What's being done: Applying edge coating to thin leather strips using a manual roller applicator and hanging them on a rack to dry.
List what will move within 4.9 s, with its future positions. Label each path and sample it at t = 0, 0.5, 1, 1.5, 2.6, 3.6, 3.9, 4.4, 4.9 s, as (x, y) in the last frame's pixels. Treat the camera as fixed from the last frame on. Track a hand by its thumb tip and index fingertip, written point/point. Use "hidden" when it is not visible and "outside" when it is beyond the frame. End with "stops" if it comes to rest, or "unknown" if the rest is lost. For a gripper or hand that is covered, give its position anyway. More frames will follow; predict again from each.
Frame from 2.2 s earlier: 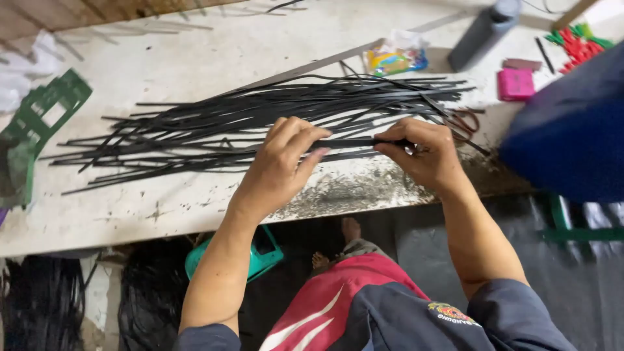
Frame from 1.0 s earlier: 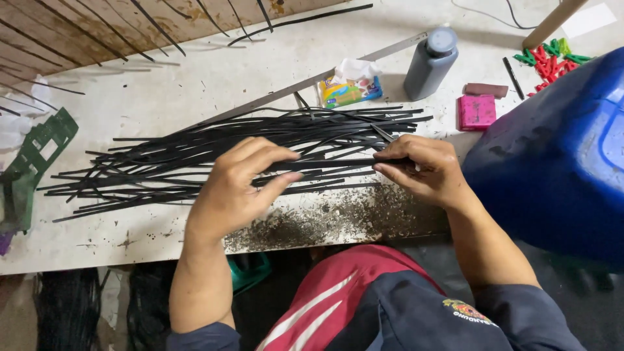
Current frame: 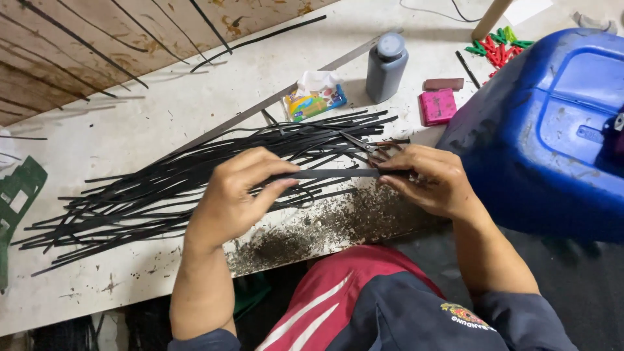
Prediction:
thin black leather strip: (333, 174) (399, 171) (538, 178) outside outside outside outside outside outside
left hand: (293, 179)/(301, 170) (377, 170)/(386, 164) (504, 167)/(513, 172) outside outside outside outside outside outside
right hand: (381, 176)/(378, 168) (426, 184)/(425, 175) (583, 185)/(577, 186) outside outside outside outside outside outside

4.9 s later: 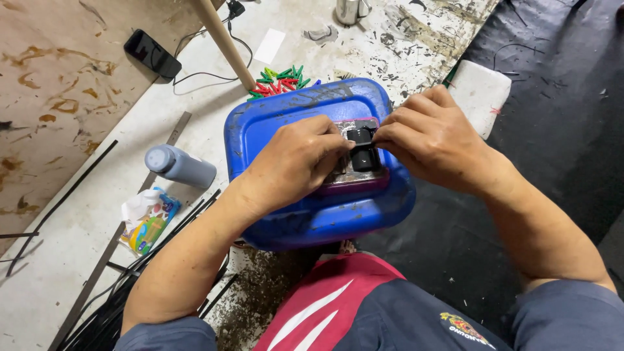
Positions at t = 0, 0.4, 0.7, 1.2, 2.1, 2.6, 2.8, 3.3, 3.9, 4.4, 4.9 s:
right hand: (373, 139)/(380, 139) (374, 137)/(380, 138) (372, 140)/(379, 139) (365, 141)/(371, 140) (361, 141)/(366, 140) (379, 142)/(383, 139) (362, 143)/(367, 141) (382, 142)/(383, 139) (396, 137)/(398, 134) (382, 141)/(384, 138) (361, 147)/(366, 142)

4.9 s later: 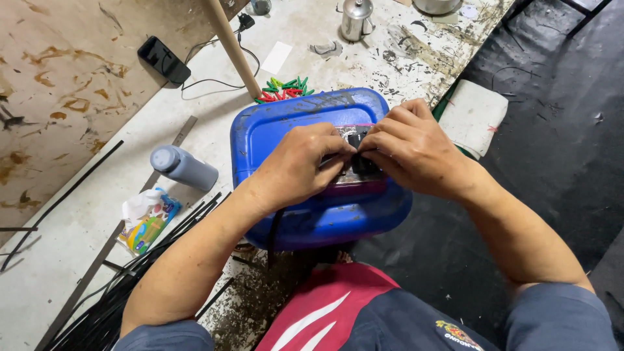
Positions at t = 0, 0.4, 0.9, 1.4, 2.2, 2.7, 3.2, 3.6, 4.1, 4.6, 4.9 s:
thin black leather strip: (356, 151) (368, 153) (373, 152) (359, 153) (367, 151) (357, 152) (361, 151) (368, 152) (356, 150) (358, 150) (369, 150)
right hand: (360, 151)/(365, 147) (386, 149)/(389, 146) (396, 147)/(400, 144) (364, 150)/(369, 147) (385, 146)/(388, 144) (359, 148)/(367, 146) (369, 148)/(376, 145) (386, 145)/(391, 144) (358, 149)/(366, 146) (363, 148)/(370, 146) (389, 144)/(395, 142)

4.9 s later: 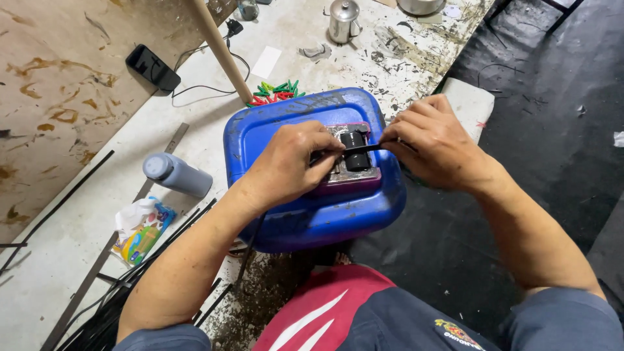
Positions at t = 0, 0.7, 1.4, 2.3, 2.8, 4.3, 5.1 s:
left hand: (336, 156)/(342, 152) (336, 158)/(342, 153) (335, 159)/(342, 154) (337, 156)/(345, 152) (333, 158)/(340, 153) (337, 159)/(344, 156) (335, 162)/(357, 155)
right hand: (380, 142)/(387, 139) (382, 142)/(385, 141) (379, 143)/(385, 140) (360, 145)/(366, 143) (382, 142)/(386, 139) (354, 145)/(359, 143) (383, 142)/(387, 142)

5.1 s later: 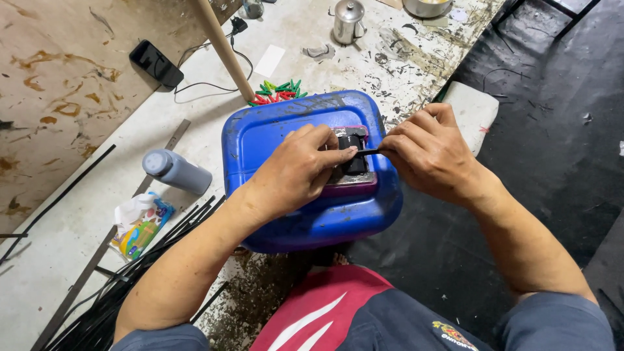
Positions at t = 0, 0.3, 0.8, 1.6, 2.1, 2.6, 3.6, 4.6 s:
thin black leather strip: (369, 152) (378, 154) (405, 167) (370, 318) outside outside outside outside
left hand: (332, 163)/(354, 157) (340, 165)/(363, 153) (386, 184)/(378, 188) (365, 317)/(367, 329) outside outside outside unknown
right hand: (380, 145)/(384, 145) (388, 150)/(392, 146) (415, 165)/(415, 163) (377, 329)/(377, 318) outside outside outside outside

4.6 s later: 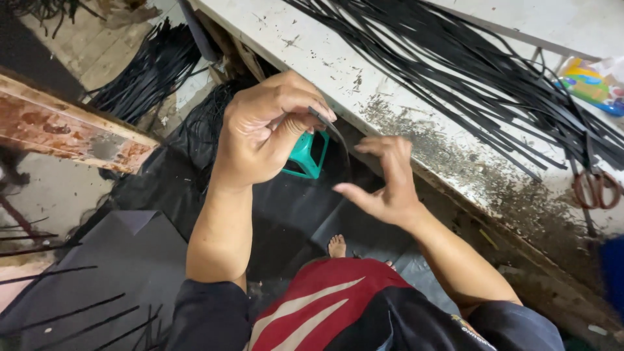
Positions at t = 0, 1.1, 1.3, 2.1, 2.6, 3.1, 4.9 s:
thin black leather strip: (346, 156) (305, 134) (297, 110) (287, 103) (265, 106) (218, 18) outside
left hand: (312, 117)/(330, 117) (281, 91)/(272, 95) (281, 72)/(286, 78) (237, 62)/(238, 68) (170, 54)/(176, 64) (120, 45)/(119, 55) outside
right hand: (337, 189)/(359, 149) (313, 134)/(304, 148) (359, 97)/(353, 104) (305, 126)/(319, 129) (302, 135)/(311, 135) (263, 32)/(278, 43) outside

